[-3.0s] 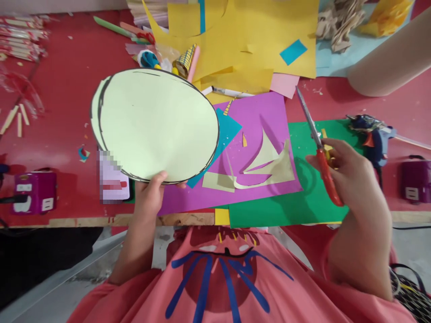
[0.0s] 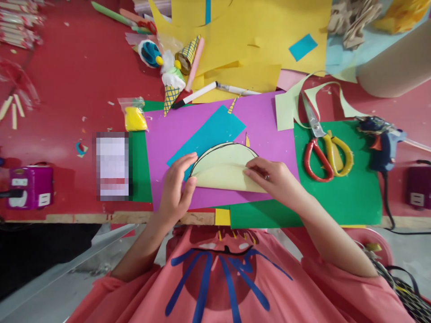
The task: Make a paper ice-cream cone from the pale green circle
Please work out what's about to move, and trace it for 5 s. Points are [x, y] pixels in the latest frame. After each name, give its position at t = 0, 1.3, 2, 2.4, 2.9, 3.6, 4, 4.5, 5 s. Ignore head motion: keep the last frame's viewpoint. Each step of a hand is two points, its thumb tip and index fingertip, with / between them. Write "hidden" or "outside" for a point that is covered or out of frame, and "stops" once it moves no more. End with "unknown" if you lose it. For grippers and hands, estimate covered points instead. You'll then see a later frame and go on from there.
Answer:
left hand: [195, 179]/[199, 158] [237, 182]/[238, 160] [237, 182]/[239, 159] [239, 182]/[239, 159] [238, 180]/[240, 157] [233, 175]/[238, 155] [234, 176]/[238, 155] [209, 175]/[213, 155] [188, 175]/[192, 155]
right hand: [247, 171]/[247, 173] [246, 147]/[245, 150] [245, 149]/[245, 146] [239, 182]/[241, 161] [242, 178]/[243, 160] [241, 198]/[240, 176] [238, 201]/[236, 180] [257, 201]/[256, 183] [270, 200]/[269, 182]

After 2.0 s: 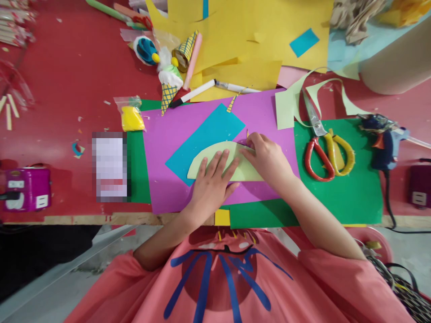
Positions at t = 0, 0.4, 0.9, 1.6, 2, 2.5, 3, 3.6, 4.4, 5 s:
pale green paper circle: [228, 161] [227, 161] [228, 160] [229, 161] [229, 161] [229, 162] [228, 163] [230, 162] [230, 113] [222, 120]
left hand: [236, 182]/[238, 159] [238, 182]/[238, 158] [238, 180]/[239, 157] [233, 176]/[237, 155] [233, 176]/[237, 155] [208, 176]/[212, 155] [187, 176]/[190, 155] [210, 178]/[214, 158] [211, 132]/[219, 132] [217, 138]/[222, 123]
right hand: [245, 148]/[245, 145] [239, 182]/[240, 160] [242, 178]/[242, 160] [240, 199]/[239, 177] [238, 201]/[236, 180] [256, 201]/[256, 183] [270, 201]/[269, 182] [257, 181]/[253, 168] [297, 136]/[296, 112] [250, 148]/[238, 141]

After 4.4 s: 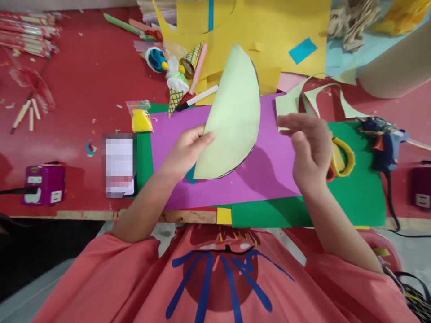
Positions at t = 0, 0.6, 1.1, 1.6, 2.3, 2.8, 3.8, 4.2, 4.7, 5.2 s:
pale green paper circle: [232, 115] [225, 122] [222, 135] [224, 136] [234, 131] [241, 143] [235, 151] [222, 137] [228, 140] [234, 141]
left hand: [215, 133]/[222, 132] [220, 138]/[225, 125] [209, 131]/[215, 120] [211, 130]/[217, 122] [222, 142]/[217, 124] [239, 168]/[236, 138] [230, 150]/[221, 124] [214, 136]/[201, 113] [215, 134]/[203, 126] [221, 141]/[211, 138]
right hand: [294, 135]/[293, 114] [251, 148]/[240, 141] [243, 157]/[234, 155] [248, 148]/[244, 145] [257, 141]/[256, 126] [260, 150]/[259, 135] [259, 140]/[257, 125] [242, 153]/[244, 146] [253, 141]/[254, 145] [257, 139]/[258, 142]

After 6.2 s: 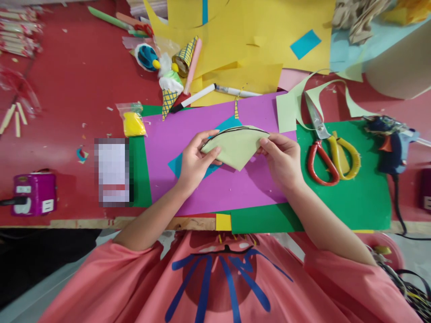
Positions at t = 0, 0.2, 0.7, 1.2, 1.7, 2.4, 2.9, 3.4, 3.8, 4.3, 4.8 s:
pale green paper circle: [237, 146] [237, 146] [232, 147] [233, 143] [231, 142] [225, 141] [225, 143] [222, 146] [232, 132] [233, 130] [231, 142]
left hand: [223, 148]/[217, 132] [222, 148]/[217, 133] [213, 142]/[208, 130] [215, 143]/[210, 137] [205, 135]/[204, 144] [217, 142]/[219, 157] [205, 136]/[198, 141] [193, 132]/[190, 145] [217, 143]/[211, 151] [222, 147]/[215, 164] [231, 161]/[221, 173]
right hand: [262, 140]/[260, 144] [262, 140]/[260, 145] [257, 143]/[260, 145] [262, 141]/[265, 143] [260, 141]/[264, 143] [252, 150]/[258, 154] [255, 148]/[261, 153] [251, 152]/[259, 156] [257, 147]/[265, 151] [259, 146]/[266, 150] [261, 143]/[266, 149]

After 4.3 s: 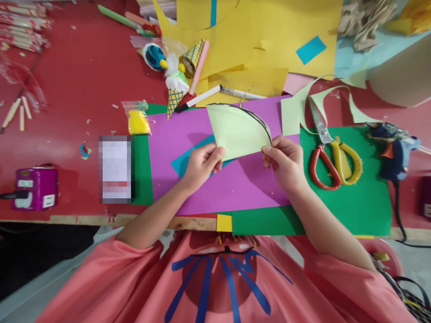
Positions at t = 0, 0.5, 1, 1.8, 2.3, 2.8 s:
pale green paper circle: [238, 132] [236, 143] [245, 146] [232, 145] [221, 145] [220, 148]
left hand: [227, 148]/[219, 164] [235, 162]/[224, 174] [239, 160]/[229, 175] [231, 159]/[215, 175] [228, 157]/[234, 163] [228, 168]/[234, 168]
right hand: [263, 148]/[270, 153] [266, 146]/[270, 151] [239, 164]/[241, 179] [253, 151]/[251, 166] [252, 153]/[254, 160] [270, 156]/[268, 164]

